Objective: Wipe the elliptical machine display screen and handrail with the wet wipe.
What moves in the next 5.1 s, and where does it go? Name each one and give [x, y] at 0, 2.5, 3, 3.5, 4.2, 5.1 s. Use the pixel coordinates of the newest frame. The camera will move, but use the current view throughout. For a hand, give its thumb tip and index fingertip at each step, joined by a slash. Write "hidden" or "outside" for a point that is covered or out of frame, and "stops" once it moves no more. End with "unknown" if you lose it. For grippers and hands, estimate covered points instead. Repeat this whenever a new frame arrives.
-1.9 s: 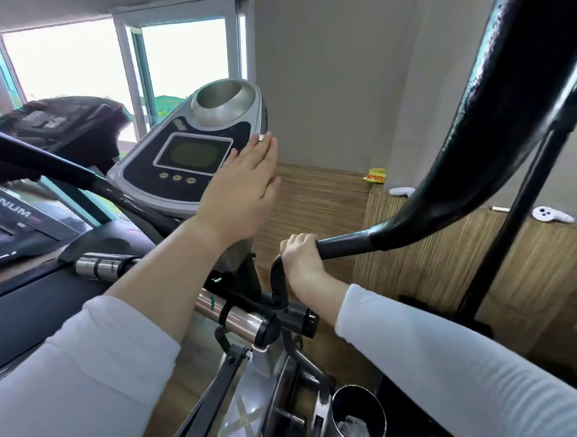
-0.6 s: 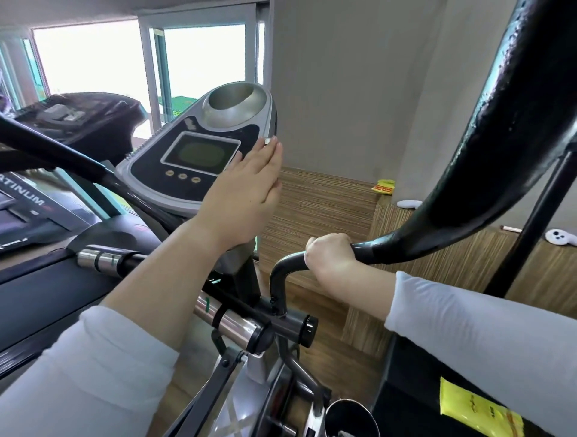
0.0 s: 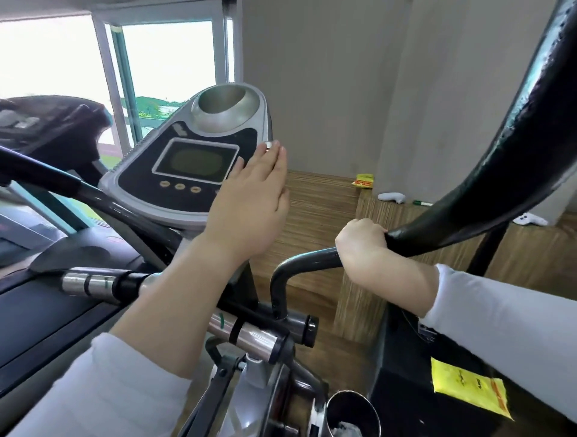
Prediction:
left hand: [282, 182]/[281, 141] [279, 183]/[276, 142] [280, 183]/[278, 143] [281, 184]/[275, 140] [403, 266]/[397, 213] [407, 248]/[402, 216]

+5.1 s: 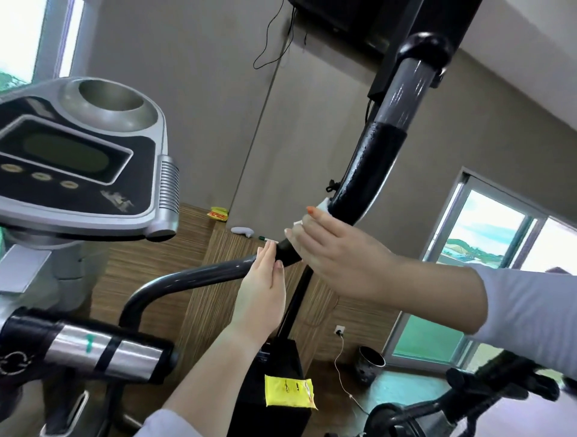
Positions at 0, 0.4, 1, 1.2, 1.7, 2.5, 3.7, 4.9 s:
white wet wipe: [320, 207] [344, 179] [357, 157] [374, 130] [380, 110] [378, 155] [397, 71] [409, 51]
left hand: [279, 260]/[275, 238] [289, 245]/[291, 228] [300, 226]/[311, 213] [310, 215]/[328, 209] [318, 205]/[346, 203] [345, 179]/[345, 199] [392, 104]/[397, 129] [398, 109]/[423, 128]
right hand: [308, 252]/[299, 220] [307, 224]/[318, 217] [327, 207]/[326, 199] [337, 179]/[339, 180] [345, 166]/[349, 168] [378, 127]/[363, 129] [394, 31]/[401, 60] [405, 25]/[404, 47]

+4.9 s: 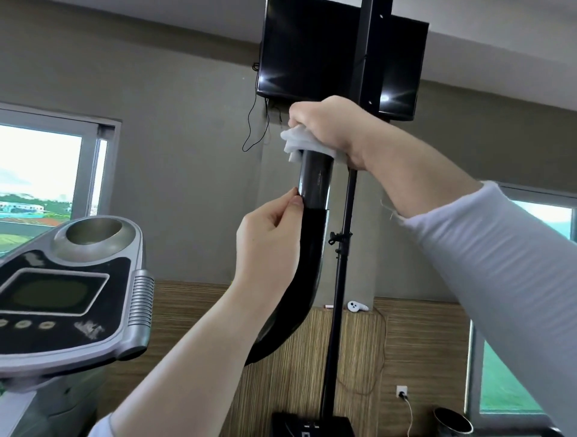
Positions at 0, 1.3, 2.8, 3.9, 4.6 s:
white wet wipe: [305, 142] [319, 187] [315, 190] [298, 271] [298, 272]
left hand: [301, 196]/[327, 207] [310, 118]/[334, 123] [300, 119]/[329, 124] [314, 208]/[335, 194] [310, 223]/[335, 204]
right hand: [294, 125]/[297, 142] [292, 183]/[294, 176] [282, 185]/[289, 186] [268, 261]/[294, 264] [272, 265]/[293, 268]

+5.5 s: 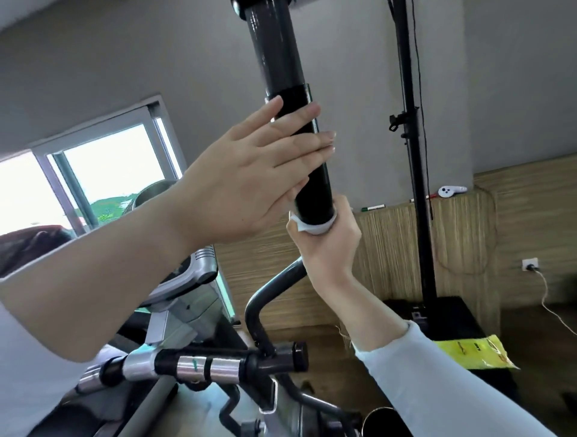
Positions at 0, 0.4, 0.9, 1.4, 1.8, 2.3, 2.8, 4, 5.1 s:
white wet wipe: [314, 225] [312, 237] [311, 227] [320, 235] [316, 230] [316, 232] [325, 241] [266, 81] [257, 95]
left hand: [302, 169]/[324, 141] [314, 173]/[327, 148] [334, 171]/[325, 151] [339, 182]/[323, 158] [343, 186]/[324, 162] [342, 192]/[322, 163] [351, 192]/[327, 167] outside outside
right hand: [290, 217]/[314, 208] [294, 232]/[309, 217] [294, 231]/[302, 205] [308, 250]/[317, 231] [306, 248]/[304, 226] [306, 248]/[312, 230] [320, 262]/[318, 241] [261, 28]/[216, 22] [231, 65]/[237, 67]

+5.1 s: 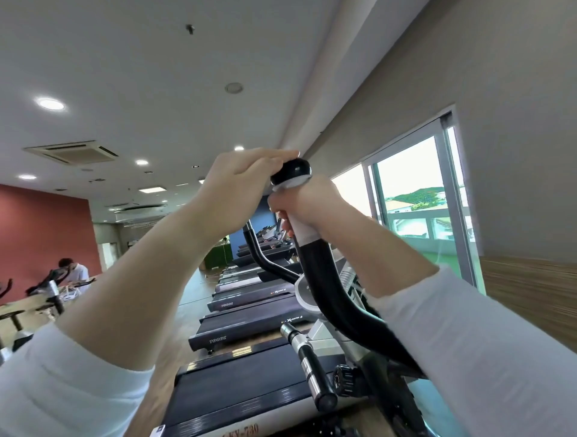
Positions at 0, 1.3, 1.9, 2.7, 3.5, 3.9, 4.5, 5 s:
white wet wipe: [302, 225] [302, 269] [332, 304] [361, 343] [393, 350] [423, 363] [415, 372] [415, 371]
left hand: [272, 159]/[300, 150] [341, 233]/[333, 208] [347, 255]/[327, 225] [364, 294]/[339, 270] [401, 328]/[367, 296] [429, 345]/[397, 319] [439, 341]/[410, 330] [438, 341]/[413, 336]
right hand: [279, 214]/[279, 217] [292, 294]/[287, 293] [335, 323]/[341, 320] [375, 351]/[366, 332] [392, 367]/[391, 342] [415, 383]/[420, 369] [410, 385]/[413, 365] [419, 389]/[421, 373]

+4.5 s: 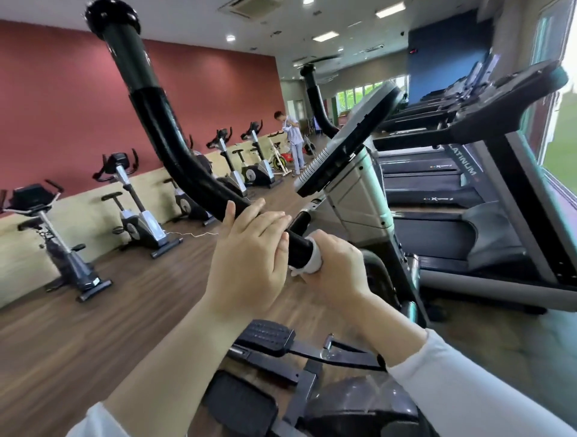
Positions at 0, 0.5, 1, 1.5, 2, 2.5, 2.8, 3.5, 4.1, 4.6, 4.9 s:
white wet wipe: [311, 259] [318, 259] [341, 260] [355, 258] [345, 259] [377, 275] [363, 259] [385, 290] [385, 290] [388, 299] [385, 297]
left hand: [281, 233]/[287, 217] [303, 237]/[303, 226] [315, 237]/[309, 236] [319, 235]/[312, 237] [349, 238]/[333, 232] [370, 246]/[353, 254] [371, 246]/[352, 255] [371, 251]/[364, 256] [367, 256]/[363, 262] stops
right hand: [297, 265]/[308, 252] [309, 273]/[322, 263] [331, 263]/[335, 258] [350, 262]/[352, 257] [338, 269]/[346, 259] [364, 278]/[371, 276] [357, 270]/[356, 258] [370, 290]/[379, 289] [370, 291]/[378, 287] [374, 301]/[381, 300] [373, 295]/[382, 295]

